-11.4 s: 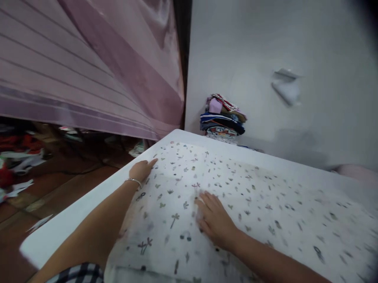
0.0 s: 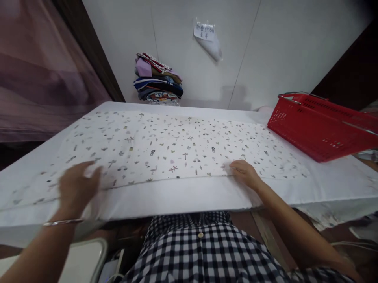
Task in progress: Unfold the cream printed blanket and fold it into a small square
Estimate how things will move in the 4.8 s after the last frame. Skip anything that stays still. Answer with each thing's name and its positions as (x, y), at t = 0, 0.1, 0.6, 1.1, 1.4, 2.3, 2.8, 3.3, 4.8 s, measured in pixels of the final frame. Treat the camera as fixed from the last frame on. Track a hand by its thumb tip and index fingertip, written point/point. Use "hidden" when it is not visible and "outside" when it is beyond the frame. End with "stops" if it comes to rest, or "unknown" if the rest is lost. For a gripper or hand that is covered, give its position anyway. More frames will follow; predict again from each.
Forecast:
cream printed blanket: (174, 148) (175, 148) (176, 147) (175, 145) (176, 145) (176, 146) (174, 145) (183, 139) (190, 149)
left hand: (116, 166)/(113, 162) (142, 173)/(141, 167) (180, 175)/(181, 175) (178, 171)/(178, 173) (179, 174)/(182, 173) (181, 174)/(181, 177) (187, 175)/(193, 172) (190, 174)/(193, 172) (198, 181)/(204, 178)
right hand: (232, 169)/(229, 168) (229, 175)/(226, 172) (227, 174)/(224, 174) (226, 171)/(223, 171) (226, 172)/(224, 173) (232, 169)/(229, 170) (229, 174)/(223, 171) (247, 172)/(243, 170) (263, 166)/(259, 157)

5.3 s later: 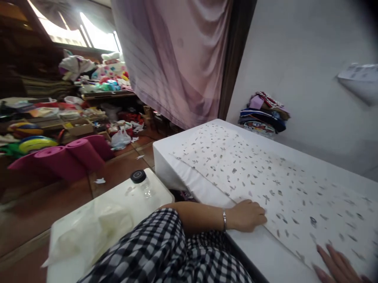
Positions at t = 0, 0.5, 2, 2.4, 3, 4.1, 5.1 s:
cream printed blanket: (278, 185) (265, 173) (266, 180) (283, 186) (310, 196) (352, 225) outside
left hand: (258, 222)/(259, 222) (216, 184)/(219, 185) unknown

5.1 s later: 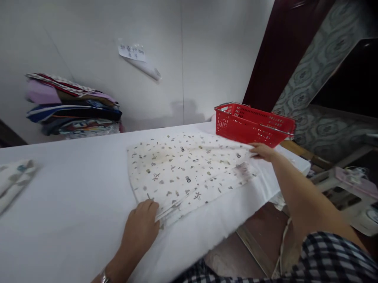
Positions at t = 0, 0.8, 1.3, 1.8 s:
left hand: (151, 219)/(158, 209) (147, 222)/(153, 209) (167, 218)/(173, 217) (170, 223)/(173, 227)
right hand: (249, 151)/(245, 144) (248, 169)/(250, 170) (252, 172)/(252, 169) (252, 175)/(252, 175)

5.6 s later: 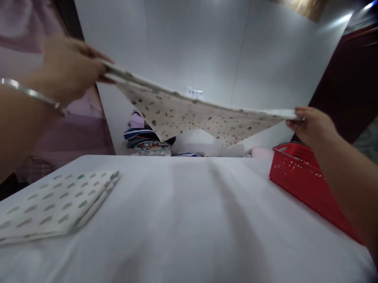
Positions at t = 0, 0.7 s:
cream printed blanket: (195, 112) (189, 207)
right hand: (296, 115)/(294, 111) (273, 232)/(272, 228)

